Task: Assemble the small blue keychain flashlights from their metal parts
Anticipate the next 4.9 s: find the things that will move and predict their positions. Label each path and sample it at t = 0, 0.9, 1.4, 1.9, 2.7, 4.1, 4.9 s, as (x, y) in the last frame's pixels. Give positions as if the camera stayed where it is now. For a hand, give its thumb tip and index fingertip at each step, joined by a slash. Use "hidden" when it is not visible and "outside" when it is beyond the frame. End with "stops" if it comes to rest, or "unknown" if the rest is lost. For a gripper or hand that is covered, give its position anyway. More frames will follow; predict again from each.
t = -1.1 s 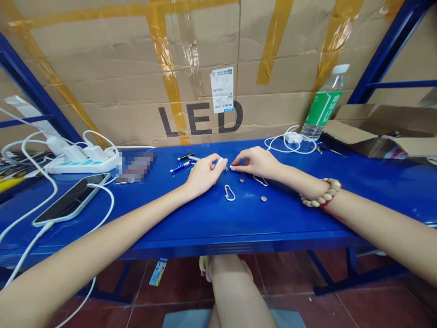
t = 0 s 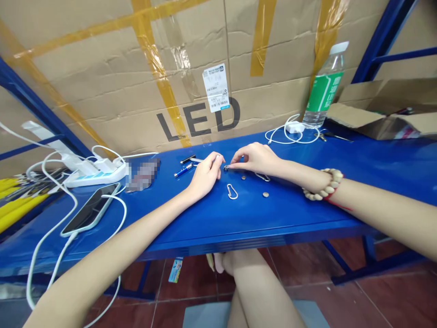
silver flashlight barrel: (216, 161) (222, 162) (226, 164) (226, 166) (225, 163) (226, 165) (220, 162)
left hand: (222, 156)/(226, 164) (228, 160)/(228, 169) (230, 164)/(235, 167) (230, 168)/(235, 167) (229, 163)/(232, 168) (229, 167)/(235, 162) (224, 161)/(229, 161)
right hand: (229, 167)/(232, 165) (231, 156)/(233, 158) (231, 163)/(234, 165) (230, 168)/(238, 172) (232, 165)/(229, 159) (229, 162)/(237, 166) (232, 169)/(232, 165)

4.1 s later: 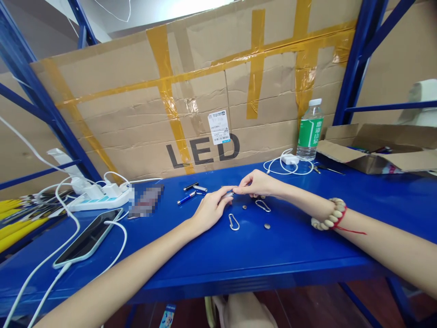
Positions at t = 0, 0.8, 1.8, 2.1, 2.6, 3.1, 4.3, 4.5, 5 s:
small metal end cap: (233, 191) (232, 203) (232, 201) (232, 197) (231, 194) (231, 189) (227, 187) (228, 189) (231, 194)
left hand: (231, 196)/(237, 192) (227, 190)/(231, 190) (227, 192)/(229, 191) (230, 198)/(231, 195) (230, 197)/(230, 194) (227, 190)/(228, 190) (227, 190)/(226, 192) (228, 192)/(227, 194) (230, 196)/(229, 199)
right hand: (231, 192)/(239, 195) (234, 198)/(234, 194) (233, 200)/(235, 197) (234, 202)/(234, 199) (235, 198)/(233, 195) (233, 191)/(232, 190) (226, 186)/(228, 186) (227, 188)/(228, 189) (229, 198)/(237, 202)

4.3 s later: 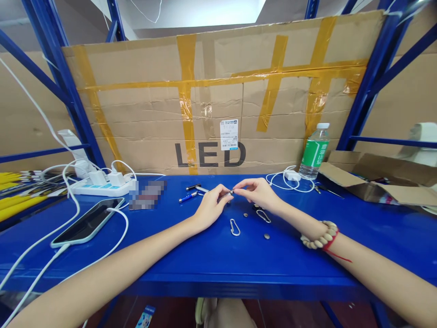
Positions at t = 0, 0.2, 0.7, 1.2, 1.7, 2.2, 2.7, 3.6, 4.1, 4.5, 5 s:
small metal end cap: (232, 192) (233, 194) (235, 199) (236, 200) (232, 192) (235, 198) (235, 202) (233, 195) stops
left hand: (232, 195)/(230, 197) (233, 197)/(231, 198) (234, 201)/(233, 204) (234, 202)/(241, 200) (231, 193)/(235, 196) (234, 199)/(237, 200) (236, 203)/(236, 204) (232, 196)/(236, 198) (232, 200)/(233, 207) (231, 199)/(232, 205) (229, 199)/(228, 203)
right hand: (233, 191)/(233, 191) (233, 193)/(233, 194) (234, 203)/(240, 208) (234, 203)/(240, 208) (236, 192)/(233, 188) (236, 199)/(236, 200) (233, 205)/(238, 208) (234, 197)/(232, 194) (232, 202)/(234, 201) (233, 200)/(235, 200) (234, 199)/(235, 200)

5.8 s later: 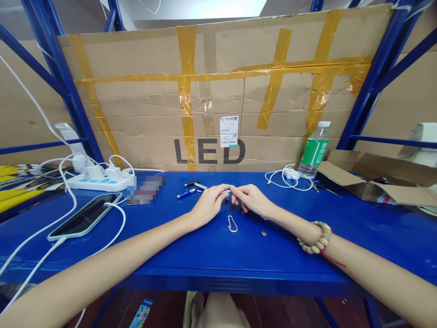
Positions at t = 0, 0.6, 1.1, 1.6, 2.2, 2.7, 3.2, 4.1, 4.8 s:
left hand: (228, 192)/(235, 192) (228, 191)/(235, 192) (230, 195)/(233, 199) (228, 196)/(228, 198) (228, 193)/(237, 189) (231, 194)/(238, 187) (230, 189)/(234, 192) (231, 197)/(231, 203) (229, 197)/(227, 200)
right hand: (229, 187)/(233, 203) (232, 189)/(234, 189) (233, 195)/(235, 195) (230, 196)/(234, 199) (229, 192)/(238, 198) (232, 192)/(245, 198) (232, 189)/(231, 183) (233, 199)/(236, 199) (232, 197)/(235, 198)

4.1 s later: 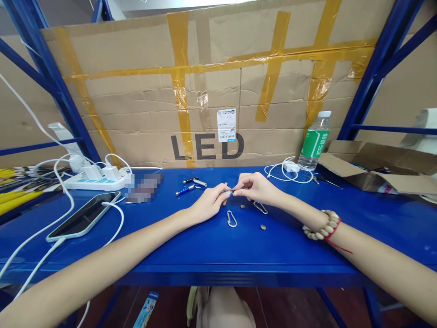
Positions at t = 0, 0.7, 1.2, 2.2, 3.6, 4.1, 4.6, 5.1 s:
left hand: (229, 192)/(230, 198) (227, 192)/(225, 195) (229, 191)/(231, 189) stops
right hand: (231, 194)/(235, 194) (230, 192)/(234, 193) (229, 190)/(237, 194) stops

